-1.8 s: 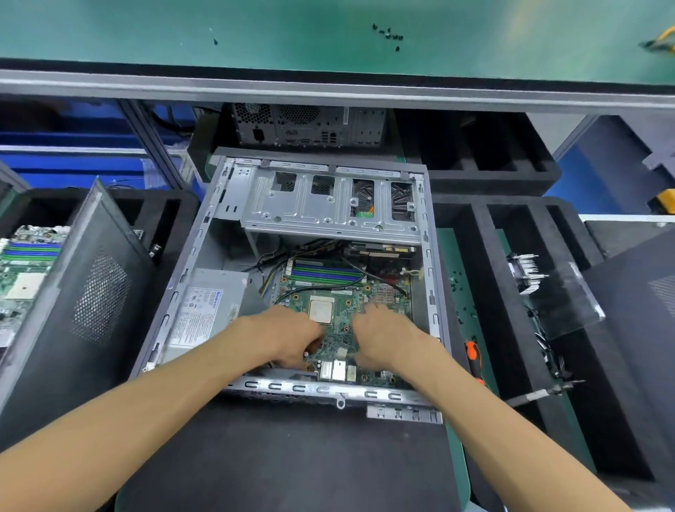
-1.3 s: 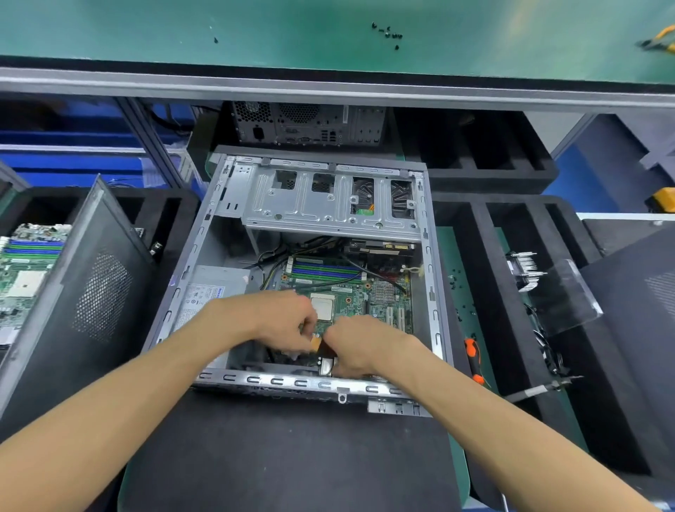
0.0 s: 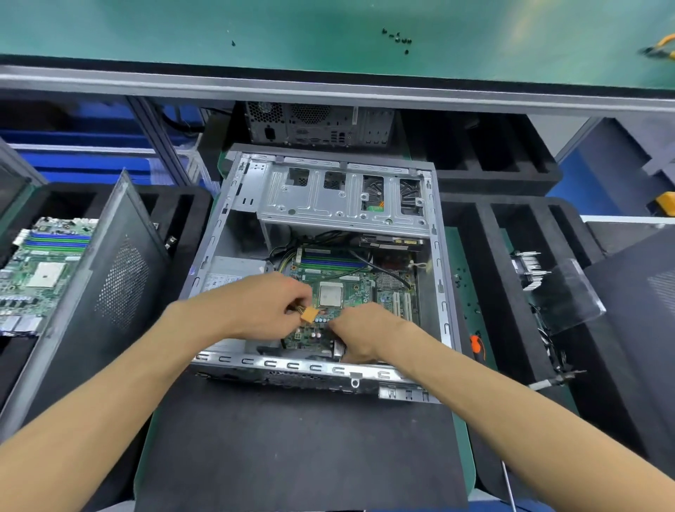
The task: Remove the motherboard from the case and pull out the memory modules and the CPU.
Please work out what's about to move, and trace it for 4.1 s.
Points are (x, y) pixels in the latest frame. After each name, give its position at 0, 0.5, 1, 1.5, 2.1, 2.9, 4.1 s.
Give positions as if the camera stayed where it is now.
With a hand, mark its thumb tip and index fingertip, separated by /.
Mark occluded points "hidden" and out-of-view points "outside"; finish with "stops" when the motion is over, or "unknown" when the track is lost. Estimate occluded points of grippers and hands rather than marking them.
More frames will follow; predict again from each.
green motherboard: (350, 298) (350, 298) (345, 298) (337, 278) (328, 288) (333, 294) (297, 284)
square silver CPU: (331, 295) (331, 295) (329, 293) (329, 270) (325, 282) (326, 289) hidden
black cable with orange connector: (309, 314) (302, 343) (266, 350) (277, 331) (328, 332) (245, 334) (254, 331)
left hand: (305, 315)/(299, 318) (285, 313)/(294, 336) (247, 321)/(259, 345) (265, 298)/(285, 324) (283, 299)/(303, 301) (260, 311)/(293, 270) (250, 221)/(254, 252)
right hand: (338, 350)/(340, 335) (330, 347)/(344, 343) (339, 344)/(338, 324) (341, 290)/(343, 275) (317, 303)/(347, 301) (335, 304)/(357, 311) (319, 263)/(355, 291)

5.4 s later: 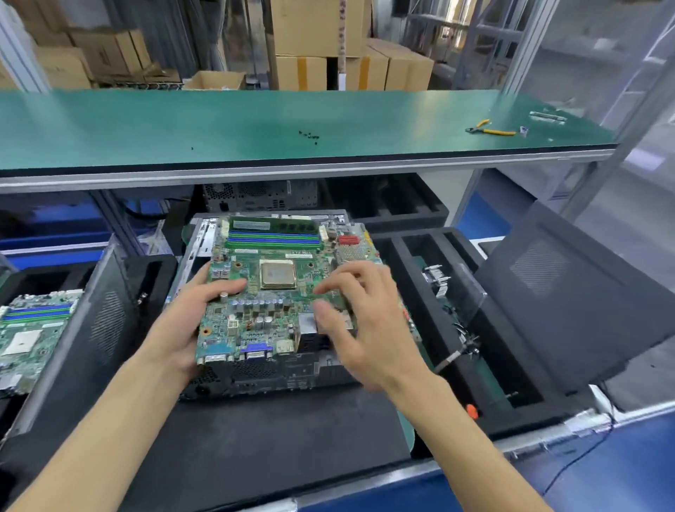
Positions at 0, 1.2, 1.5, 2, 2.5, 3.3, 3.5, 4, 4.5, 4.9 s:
green motherboard: (298, 287) (427, 294) (417, 299) stops
open desktop computer case: (280, 306) (280, 306) (280, 306) (280, 306) (280, 306) (268, 296) (268, 295) (268, 291) (269, 285) (269, 283)
green memory module: (274, 226) (391, 260) (387, 272) (389, 272) (386, 262) stops
square silver CPU: (277, 274) (407, 291) (398, 297) stops
black and yellow power cable bundle: hidden hidden hidden hidden hidden (266, 285) (266, 285) (266, 285) (282, 280) (292, 283)
left hand: (249, 284)/(223, 252) (395, 288)/(363, 282) (382, 297)/(367, 298) (393, 300)/(360, 289) (346, 245)/(351, 236) (186, 290)/(182, 293) (186, 285)/(181, 284) (282, 355)/(294, 312) (287, 307)/(269, 281) (301, 301)/(290, 304)
right hand: (314, 301)/(321, 296) (447, 269)/(458, 268) (443, 281)/(449, 276) (440, 291)/(448, 284) (388, 253)/(387, 249) (350, 277)/(351, 279) (350, 277)/(350, 278) (343, 275)/(357, 257) stops

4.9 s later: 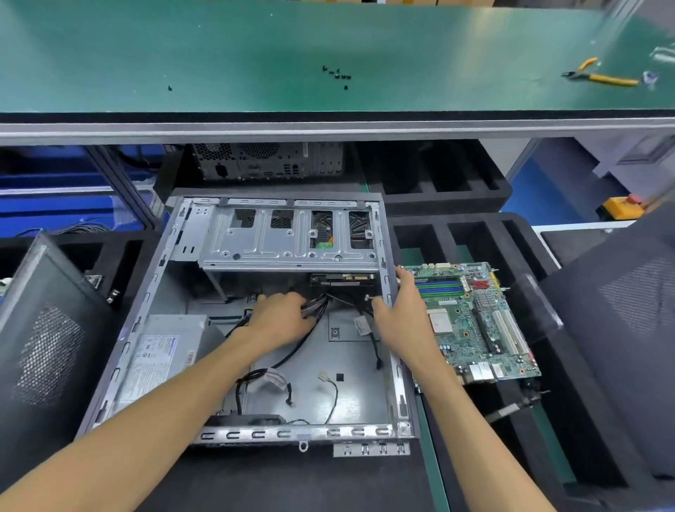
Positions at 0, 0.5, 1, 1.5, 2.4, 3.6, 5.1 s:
open desktop computer case: (266, 320) (264, 323) (264, 323) (264, 323) (264, 323) (264, 323) (276, 264)
black cable with white label: (312, 305) (281, 304) (226, 227) (209, 132) (290, 385) stops
black and yellow power cable bundle: (301, 307) (281, 308) (224, 310) (224, 310) (284, 317) (238, 196) (238, 196)
left hand: (313, 317)/(298, 323) (277, 311)/(279, 321) (211, 228)/(231, 234) (210, 148)/(232, 163) (285, 334)/(279, 301) (174, 291)/(139, 266) (161, 157)/(147, 153)
right hand: (374, 296)/(392, 267) (375, 296)/(393, 269) (375, 297)/(394, 268) (371, 296)/(392, 270) (285, 370)/(295, 411) (336, 255)/(353, 268) (398, 312)/(397, 306)

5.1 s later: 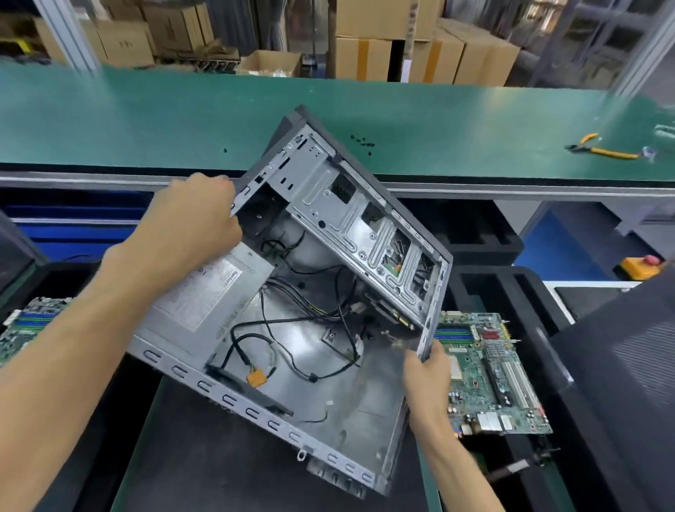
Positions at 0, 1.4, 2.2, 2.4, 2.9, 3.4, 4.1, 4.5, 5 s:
green motherboard: (482, 371) (482, 371) (482, 371) (482, 371) (482, 371) (468, 373) (475, 371) (430, 440) (292, 455)
open desktop computer case: (301, 301) (295, 246) (294, 241) (284, 239) (278, 239) stops
green memory module: (454, 326) (454, 326) (454, 326) (454, 326) (454, 326) (442, 326) (445, 316) (403, 361) (278, 386)
square silver CPU: (454, 367) (454, 367) (454, 367) (454, 367) (454, 367) (449, 368) (452, 363) (402, 428) (267, 449)
left hand: (223, 211)/(214, 208) (245, 206)/(278, 177) (243, 212)/(267, 169) (260, 228)/(271, 170) (406, 319)/(412, 315) (429, 372)/(405, 354) (425, 364)/(397, 344) (368, 418)/(347, 397) (240, 437)/(219, 423)
right hand: (407, 353)/(407, 347) (275, 343)/(273, 336) (283, 333)/(271, 350) (288, 332)/(284, 342) (447, 327)/(438, 335) (509, 380)/(530, 378) (525, 353)/(551, 368) (491, 419)/(527, 441) (334, 447)/(379, 449)

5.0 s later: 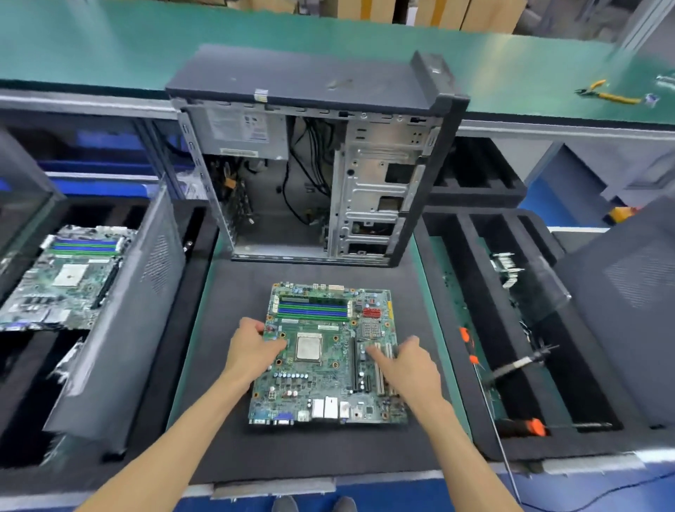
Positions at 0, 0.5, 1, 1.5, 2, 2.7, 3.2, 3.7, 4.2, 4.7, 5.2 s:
green motherboard: (330, 353) (316, 350) stops
green memory module: (313, 300) (299, 299) (299, 299) (299, 299) (298, 298) (363, 288) (414, 350) stops
left hand: (284, 339)/(264, 328) (258, 300)/(254, 306) (264, 289)/(259, 296) (258, 292)/(258, 308) (256, 294)/(260, 293) (356, 286)/(362, 275) (375, 305)/(383, 301) (273, 323)/(273, 317) (291, 357)/(288, 327) (300, 356)/(301, 333) (303, 353)/(301, 333)
right hand: (369, 343)/(405, 348) (354, 301)/(371, 307) (341, 294)/(355, 285) (338, 293)/(350, 283) (340, 294)/(345, 288) (364, 292)/(364, 290) (416, 343)/(431, 348) (304, 336)/(338, 288) (296, 357)/(327, 301) (310, 316)/(325, 301) (308, 316)/(324, 305)

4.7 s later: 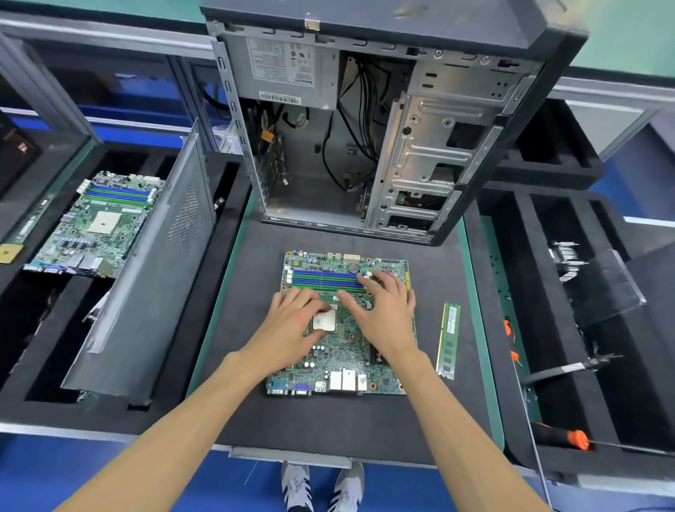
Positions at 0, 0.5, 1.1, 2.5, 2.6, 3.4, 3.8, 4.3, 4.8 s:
square silver CPU: (325, 320) (325, 320) (325, 320) (325, 320) (325, 320) (325, 320) (325, 320) (327, 319) (309, 308)
left hand: (326, 331)/(330, 308) (330, 329)/(330, 307) (333, 328)/(329, 308) (329, 334)/(330, 306) (329, 333)/(327, 307) (328, 334)/(327, 311) (329, 336)/(326, 312) (333, 333)/(325, 313) (319, 317)/(313, 300)
right hand: (342, 291)/(358, 276) (339, 290)/(357, 280) (337, 295)/(352, 293) (340, 293)/(347, 296) (338, 291)/(347, 295) (338, 292)/(347, 296) (338, 293)/(347, 294) (337, 292)/(352, 297) (339, 304)/(345, 303)

